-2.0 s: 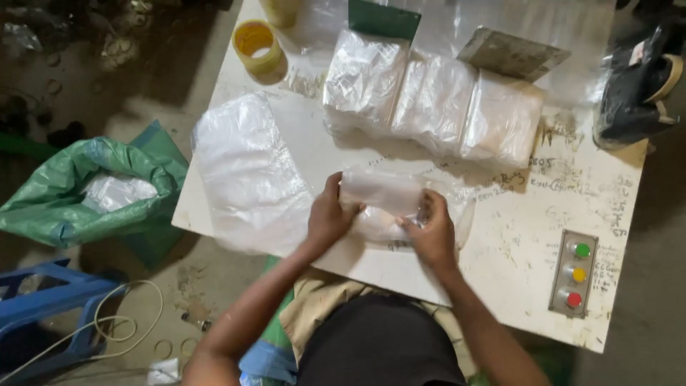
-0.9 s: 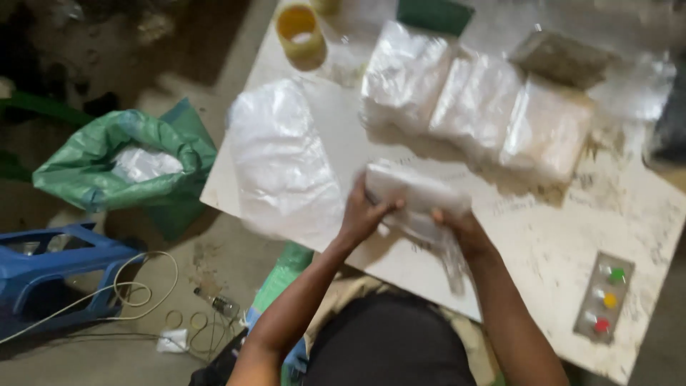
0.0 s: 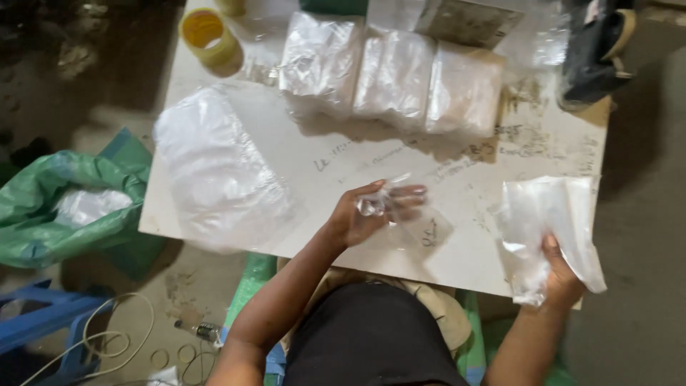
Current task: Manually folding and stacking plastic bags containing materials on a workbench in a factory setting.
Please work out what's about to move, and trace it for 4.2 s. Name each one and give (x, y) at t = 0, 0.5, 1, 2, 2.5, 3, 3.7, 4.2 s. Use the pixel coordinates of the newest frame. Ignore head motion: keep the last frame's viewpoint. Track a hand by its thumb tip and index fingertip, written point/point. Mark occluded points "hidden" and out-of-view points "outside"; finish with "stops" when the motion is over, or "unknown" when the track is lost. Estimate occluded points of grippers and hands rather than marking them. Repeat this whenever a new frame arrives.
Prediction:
folded bundle of clear plastic bags: (550, 234) (430, 232) (436, 194) (405, 168) (387, 204) (386, 193) (391, 239) (388, 254)
single clear plastic bag: (394, 214) (390, 205) (396, 207) (404, 167) (401, 203) (407, 192) (390, 232) (389, 253)
left hand: (384, 181)/(416, 189) (378, 181)/(376, 186) (369, 192)/(363, 204) (426, 253)/(428, 251) (392, 247)/(392, 211) (387, 200)/(394, 174) (395, 212)/(388, 202) (393, 230)/(383, 212)
right hand: (546, 233)/(566, 228) (437, 242)/(422, 219) (410, 206)/(426, 187) (435, 177)/(425, 173) (456, 182)/(448, 168) (360, 195)/(380, 152) (405, 204)/(406, 200) (403, 232)/(415, 238)

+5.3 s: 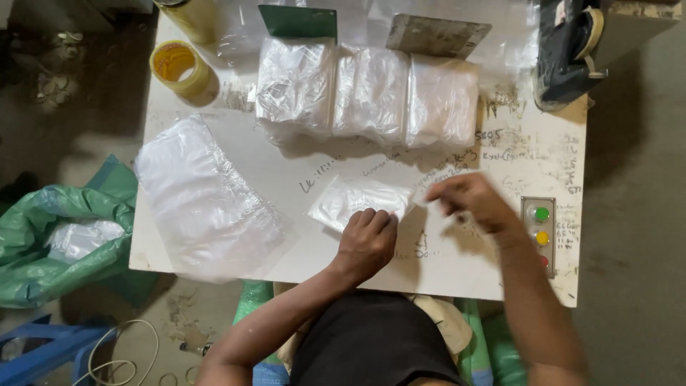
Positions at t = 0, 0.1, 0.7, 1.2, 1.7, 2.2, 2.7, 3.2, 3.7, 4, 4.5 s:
folded bundle of clear plastic bags: (362, 204) (364, 205) (454, 134) (440, 99) (442, 95) (440, 101) stops
single clear plastic bag: (362, 204) (364, 206) (453, 134) hidden hidden hidden hidden hidden hidden hidden hidden
left hand: (390, 220)/(392, 220) (390, 221)/(393, 219) (380, 234)/(374, 207) (364, 220)/(362, 201) (363, 217)/(361, 202) (229, 109)/(245, 116) (230, 100)/(246, 105) (230, 101)/(247, 106) (229, 100)/(246, 106) (189, 66)/(210, 89) (190, 1)/(246, 24)
right hand: (438, 185)/(434, 192) (403, 205)/(406, 219) (448, 141)/(475, 127) (403, 153)/(419, 78) (422, 148)/(420, 78) (513, 139)/(516, 135) (507, 140)/(510, 135) (508, 140)/(509, 136) (505, 141)/(507, 136) (541, 118)/(542, 107) (522, 29)/(517, 46)

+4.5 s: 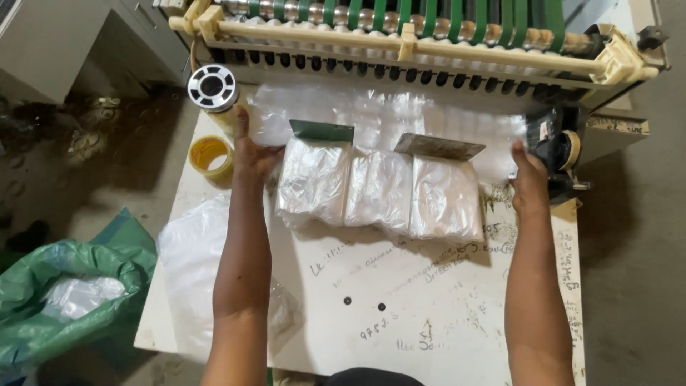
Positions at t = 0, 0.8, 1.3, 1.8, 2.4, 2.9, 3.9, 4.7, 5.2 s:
bundle of clear plastic bags: (311, 113) (218, 161) (381, 314) (398, 331) (367, 304) (364, 330) (452, 327) (396, 326) (401, 298)
bundle of clear plastic bags: (466, 123) (505, 204) (510, 236) stops
single clear plastic bag: hidden hidden hidden hidden hidden hidden (378, 302) (361, 330) (379, 297)
left hand: (232, 107)/(274, 120) (238, 185)/(213, 178) (357, 274)/(361, 277) (375, 326)/(373, 326) (347, 286)/(324, 263) (334, 320)/(325, 301) (343, 282)/(375, 291) (370, 301)/(365, 298) (367, 302)/(379, 294)
right hand: (513, 140)/(510, 151) (511, 273)/(504, 243) (446, 292)/(401, 286) (408, 351)/(399, 323) (377, 327)/(373, 300) (371, 356)/(367, 330) (460, 353)/(452, 332) (406, 338)/(412, 305) (395, 322)/(405, 292)

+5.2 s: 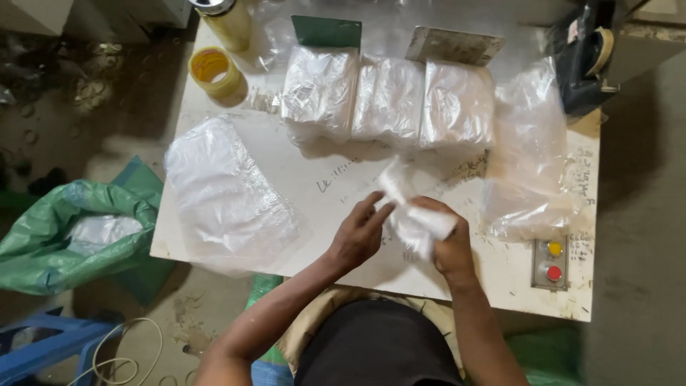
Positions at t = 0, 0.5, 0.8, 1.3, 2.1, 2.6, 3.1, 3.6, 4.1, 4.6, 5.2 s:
bundle of clear plastic bags: (414, 212) (408, 195) (359, 192) (361, 202) (355, 196) (358, 195) (351, 192) (351, 192) (351, 192) (356, 209) (362, 226)
bundle of clear plastic bags: (531, 150) (531, 150) (531, 150) (531, 150) (531, 150) (559, 152) (413, 332) (399, 324) (367, 220) (357, 204) (365, 207)
single clear plastic bag: (391, 214) (405, 191) (373, 204) (387, 202) (377, 198) (380, 199) (378, 202) (378, 202) hidden hidden hidden
left hand: (379, 211)/(392, 202) (425, 272)/(427, 274) (398, 250)/(404, 233) (363, 199)/(358, 171) (326, 203)/(323, 186) (437, 227)/(396, 168) (398, 293)/(400, 311) (381, 269)/(406, 299) (345, 221)/(346, 207) (323, 211)/(318, 180) (342, 195)/(323, 166)
right hand: (407, 230)/(419, 202) (429, 193)/(401, 193) (385, 178)/(358, 173) (439, 181)/(434, 163) (589, 126)/(591, 126) (549, 193)/(566, 165) (466, 325)/(435, 277) (464, 342)/(399, 295) (376, 232)/(373, 209) (314, 210)/(314, 178) (372, 196)/(375, 190)

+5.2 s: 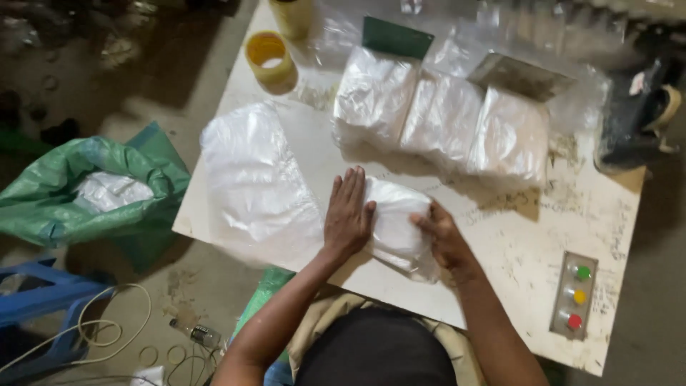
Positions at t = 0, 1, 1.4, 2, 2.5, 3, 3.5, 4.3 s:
bundle of clear plastic bags: (397, 238) (504, 263) (475, 279) (423, 266) (438, 245) (418, 205) (402, 219) (412, 224)
bundle of clear plastic bags: (397, 217) (510, 254) (473, 273) (426, 253) (444, 234) (412, 203) (397, 217) (409, 223)
single clear plastic bag: hidden (412, 226) (412, 243) (385, 238) (389, 206) (412, 198) (413, 228) (418, 222)
left hand: (378, 202)/(362, 168) (404, 212)/(407, 215) (413, 235)/(414, 222) (391, 244)/(388, 241) (404, 238)/(410, 231) (446, 275)/(449, 270) (459, 307)/(462, 291) (404, 235)/(406, 205)
right hand: (407, 208)/(408, 201) (509, 269)/(529, 259) (479, 287)/(479, 272) (447, 274)/(446, 244) (447, 241)/(454, 220) (447, 218)/(424, 218) (468, 255)/(421, 211) (401, 220)/(426, 183)

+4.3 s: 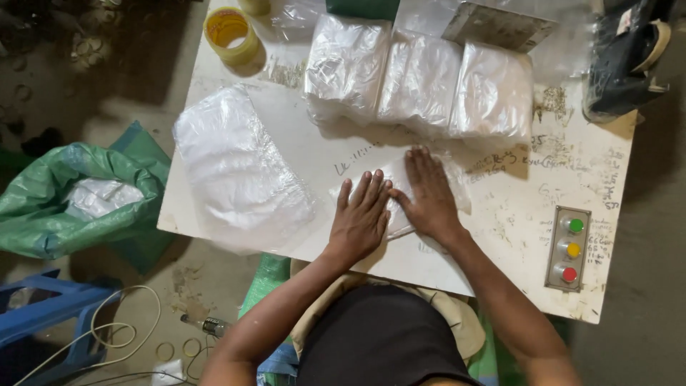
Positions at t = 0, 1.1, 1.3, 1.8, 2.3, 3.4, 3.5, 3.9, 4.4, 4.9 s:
bundle of clear plastic bags: (394, 202) (391, 258) (390, 259) (370, 195) (384, 196) (427, 169) (429, 119) (419, 81) stops
bundle of clear plastic bags: (394, 202) (391, 258) (390, 259) (370, 195) (384, 196) (427, 169) (429, 119) (419, 81) stops
single clear plastic bag: (403, 199) (392, 259) (391, 260) (371, 195) (386, 195) (427, 169) (429, 119) hidden hidden hidden
left hand: (390, 214)/(390, 184) (394, 236)/(385, 222) (393, 239)/(386, 236) (380, 213)/(376, 198) (407, 209)/(408, 205) (398, 237)/(399, 201) (382, 205)/(374, 178) (377, 199)/(374, 184) (349, 108)/(345, 79) (380, 91)/(368, 58)
right hand: (386, 199)/(408, 159) (400, 234)/(413, 239) (435, 241)/(436, 238) (656, 62)/(650, 71) (647, 95)/(644, 111) (442, 171)/(432, 156) (420, 131)/(463, 101) (382, 92)/(392, 62) (446, 92)/(480, 56) (469, 84)/(485, 65)

